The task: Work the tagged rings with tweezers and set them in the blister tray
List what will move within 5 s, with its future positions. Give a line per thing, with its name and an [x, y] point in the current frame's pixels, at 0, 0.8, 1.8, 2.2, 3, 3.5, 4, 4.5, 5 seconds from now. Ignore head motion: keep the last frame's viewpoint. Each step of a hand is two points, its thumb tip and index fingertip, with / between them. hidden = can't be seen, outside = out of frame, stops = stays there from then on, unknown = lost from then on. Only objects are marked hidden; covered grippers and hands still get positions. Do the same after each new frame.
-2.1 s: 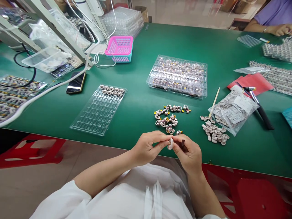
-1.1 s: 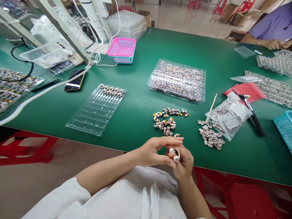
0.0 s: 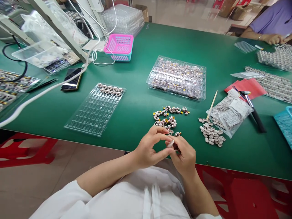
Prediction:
white ring-shaped piece: [171, 144] [171, 146] [155, 148] [97, 90] stops
white ring-shaped piece with yellow tag: [178, 134] [178, 134] [178, 134] [178, 134] [178, 136] [175, 136] [173, 136] [172, 139] [170, 140]
metal tweezers: [177, 150] [176, 160] [166, 156] [178, 150] [187, 143] [183, 142] [182, 137] [181, 142] [180, 146]
left hand: [171, 151]/[172, 142] [171, 147]/[171, 142] [159, 147]/[155, 148] [98, 91]/[99, 91] [124, 108]/[128, 104] [172, 142]/[177, 135] [172, 138]/[172, 135] [172, 143]/[173, 136] [170, 141]/[166, 137]
right hand: [169, 145]/[168, 139] [171, 149]/[170, 138] [161, 151]/[158, 138] [172, 147]/[170, 138] [180, 139]/[179, 133] [176, 139]/[176, 133] [175, 139]/[175, 134] [173, 143]/[174, 140] [171, 146]/[172, 143]

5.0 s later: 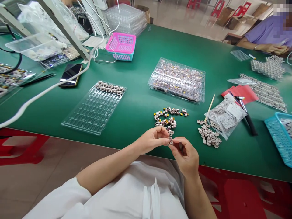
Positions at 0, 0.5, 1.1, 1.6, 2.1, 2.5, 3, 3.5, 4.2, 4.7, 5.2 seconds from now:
metal tweezers: [181, 146] [183, 144] [181, 140] [182, 146] [182, 145] [181, 145] [183, 147] [183, 148] [184, 151] [184, 151] [181, 152]
left hand: [171, 141]/[168, 137] [172, 141]/[176, 137] [171, 140]/[174, 137] [170, 142]/[175, 138] [174, 144]/[174, 139] [171, 142]/[174, 139] [173, 142]/[176, 139] [172, 142]/[175, 139] [172, 142]/[176, 139] [173, 142]/[176, 140] [170, 142]/[174, 140]
right hand: [171, 146]/[172, 143] [176, 144]/[175, 140] [175, 141]/[173, 140] [174, 143]/[173, 141] stops

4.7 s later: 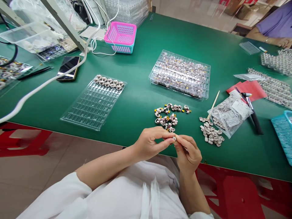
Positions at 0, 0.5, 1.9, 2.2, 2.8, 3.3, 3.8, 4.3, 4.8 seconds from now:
white ring-shaped piece with yellow tag: [174, 139] [171, 140] [172, 140] [169, 144] [172, 156] [171, 141] [171, 136] stops
metal tweezers: [185, 150] [182, 151] hidden hidden hidden [184, 141] [178, 138] [181, 141] [185, 138]
left hand: [173, 140]/[177, 138] [171, 140]/[175, 138] [173, 140]/[171, 136] [172, 146]/[170, 144] [166, 150]/[175, 156] [170, 138]/[175, 138] [171, 135]/[176, 133] [166, 136]/[176, 137] [176, 136]/[174, 132]
right hand: [175, 142]/[176, 138] [175, 142]/[173, 137] [180, 143]/[172, 139] [177, 145]/[169, 139] [187, 144]/[181, 140] [175, 144]/[171, 141] [174, 139]/[175, 136] [175, 139]/[171, 138] [174, 139]/[174, 136]

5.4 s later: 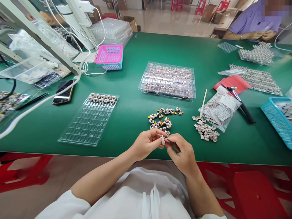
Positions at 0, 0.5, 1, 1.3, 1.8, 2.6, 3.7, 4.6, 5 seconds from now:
metal tweezers: [172, 144] [174, 145] [173, 143] [175, 138] [173, 136] [175, 140] [165, 154] [177, 151] [174, 143]
right hand: [167, 145]/[165, 143] [166, 144]/[164, 143] [167, 143]/[166, 146] [169, 139]/[168, 140] [168, 139]/[167, 140] [168, 140]/[166, 142] [169, 150]/[162, 145] [172, 149]/[169, 144] [166, 142]/[166, 141]

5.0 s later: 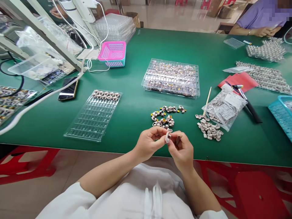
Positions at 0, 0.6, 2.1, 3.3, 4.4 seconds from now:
metal tweezers: [177, 141] [177, 138] [193, 149] [190, 143] [180, 138]
right hand: [169, 140]/[169, 138] [170, 138]/[169, 137] [182, 146]/[182, 141] [182, 143]/[180, 139] [168, 139]/[170, 137]

